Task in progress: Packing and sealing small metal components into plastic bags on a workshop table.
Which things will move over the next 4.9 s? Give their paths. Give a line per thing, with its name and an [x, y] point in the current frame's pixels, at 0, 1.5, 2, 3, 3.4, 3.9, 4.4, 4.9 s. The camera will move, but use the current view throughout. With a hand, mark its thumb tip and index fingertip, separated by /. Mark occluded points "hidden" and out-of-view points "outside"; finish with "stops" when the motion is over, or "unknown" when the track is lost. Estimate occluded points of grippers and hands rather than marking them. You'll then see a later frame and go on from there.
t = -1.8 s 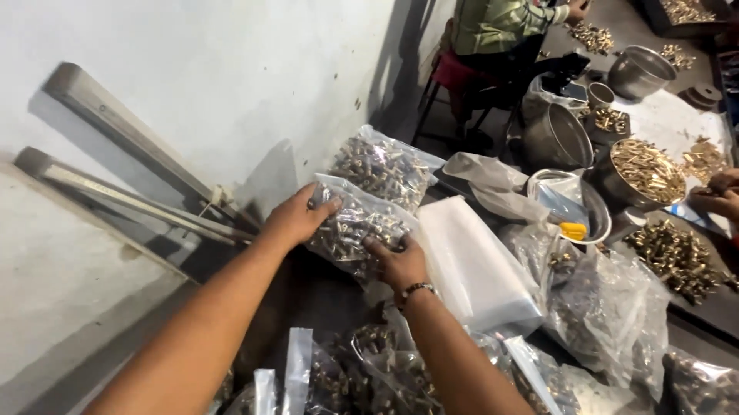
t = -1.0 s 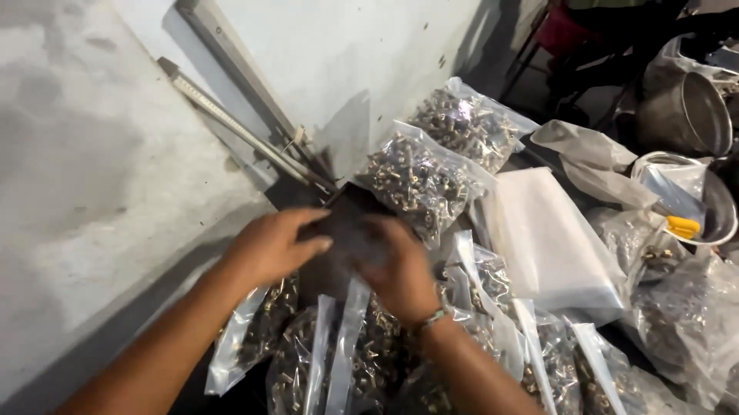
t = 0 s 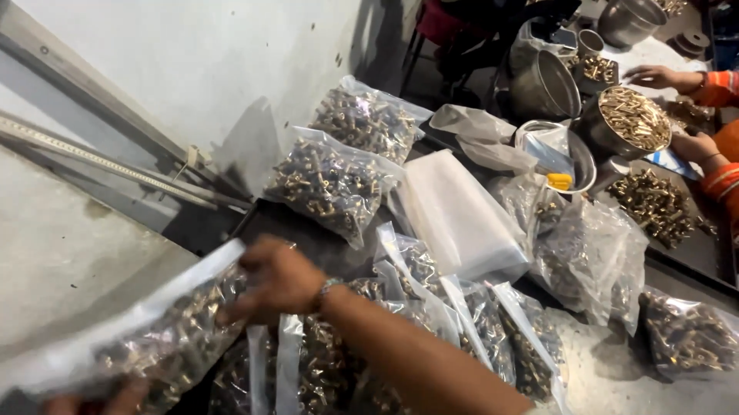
clear bag of brass parts: [162, 334] [335, 168] [327, 151] [333, 178] stops
clear bag of brass parts: [410, 334] [410, 334] [410, 334] [410, 334] [413, 364] [393, 325] [330, 160] [328, 151]
left hand: [117, 388]/[108, 375] [334, 148]/[308, 116] [334, 111]/[318, 103] [410, 331]/[394, 277] [431, 382]/[425, 309] [395, 320]/[398, 283] [293, 133]/[290, 113] [305, 118]/[280, 104]
right hand: [235, 312]/[248, 271] [340, 169]/[388, 138] [334, 192]/[344, 117] [455, 373]/[478, 352] [437, 414]/[439, 396] [443, 369]/[443, 327] [364, 157]/[376, 155] [348, 144]/[381, 148]

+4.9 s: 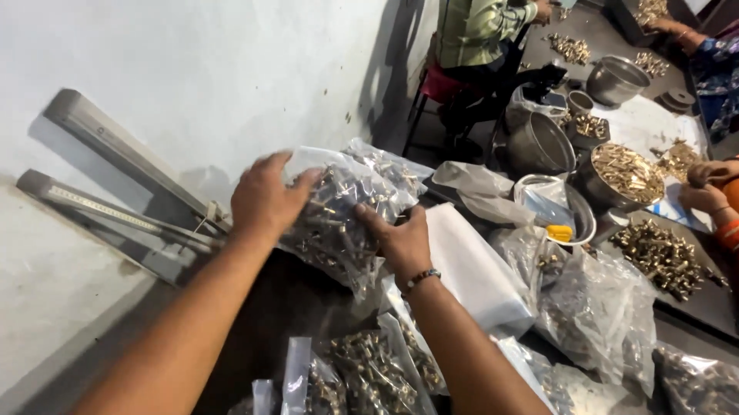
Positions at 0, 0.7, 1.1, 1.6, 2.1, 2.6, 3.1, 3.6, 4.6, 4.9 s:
clear bag of brass parts: [338, 210] [345, 213] [358, 208] [346, 200] stops
clear bag of brass parts: [312, 383] [312, 383] [312, 383] outside outside [310, 369] [311, 330] [303, 405] stops
clear bag of brass parts: [372, 369] [372, 369] [372, 369] [372, 369] [372, 369] [372, 369] [389, 381] [379, 390] [308, 314] [312, 325]
left hand: [317, 180]/[292, 166] [361, 197]/[361, 168] [359, 204]/[364, 175] [337, 381]/[314, 343] outside/[317, 356] [288, 329]/[271, 268] [333, 334]/[327, 292] [356, 391]/[348, 358] [278, 269]/[252, 244] [290, 289]/[266, 252]
right hand: [359, 206]/[390, 206] [394, 265]/[399, 250] [409, 383]/[420, 350] outside outside outside/[375, 359] outside/[456, 399] outside/[407, 399] [341, 301]/[372, 286] [337, 335]/[356, 332]

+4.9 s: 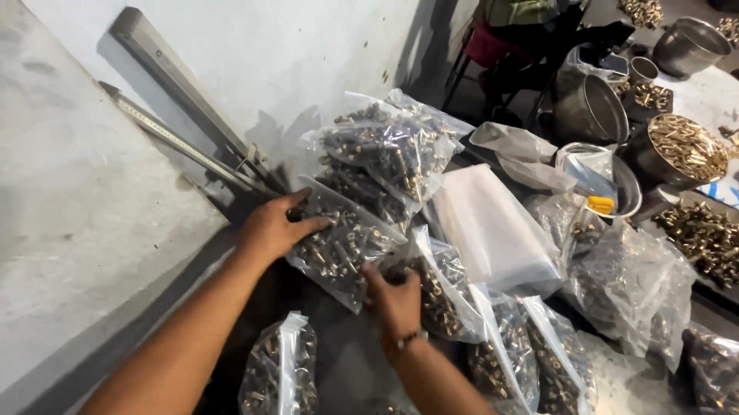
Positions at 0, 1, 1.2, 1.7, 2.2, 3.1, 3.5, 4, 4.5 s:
clear bag of brass parts: [345, 242] [342, 265] [342, 265] [342, 265] [342, 265] [342, 265] [342, 265] hidden hidden
clear bag of brass parts: [281, 368] [275, 401] [291, 393] [300, 359] [302, 345] [350, 226] [344, 228] [356, 234] [356, 234]
clear bag of brass parts: [445, 288] [445, 288] [445, 288] [445, 288] [445, 288] [445, 288] [445, 288] [428, 280] [415, 348]
left hand: [325, 222]/[306, 189] [282, 327]/[279, 351] [257, 317]/[249, 344] [273, 314]/[246, 321] [270, 346]/[267, 322] [327, 197]/[311, 182] [349, 222]/[342, 176] [401, 324]/[419, 290] [375, 389]/[382, 301]
right hand: [364, 268]/[381, 271] [353, 332]/[318, 325] [337, 375]/[371, 314] [346, 334]/[346, 362] [326, 339]/[339, 345] [360, 233]/[370, 252] [383, 248]/[383, 258] [419, 289]/[448, 251] outside/[443, 358]

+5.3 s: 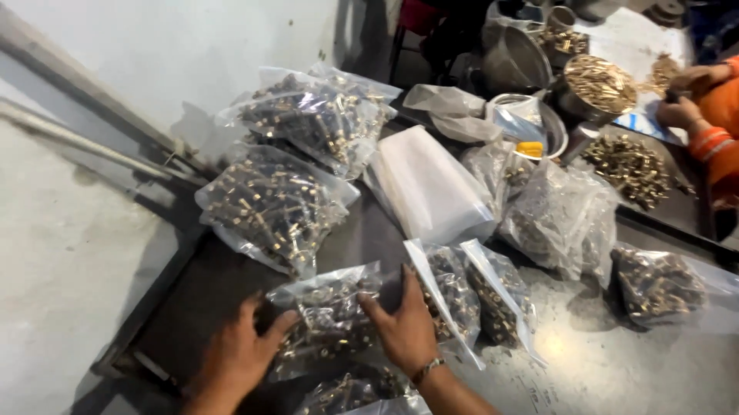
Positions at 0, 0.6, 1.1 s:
left hand: [292, 316]/[258, 296] [311, 327]/[274, 320] [297, 335]/[274, 301]
right hand: [363, 293]/[404, 268] [343, 314]/[366, 304] [364, 353]/[369, 329]

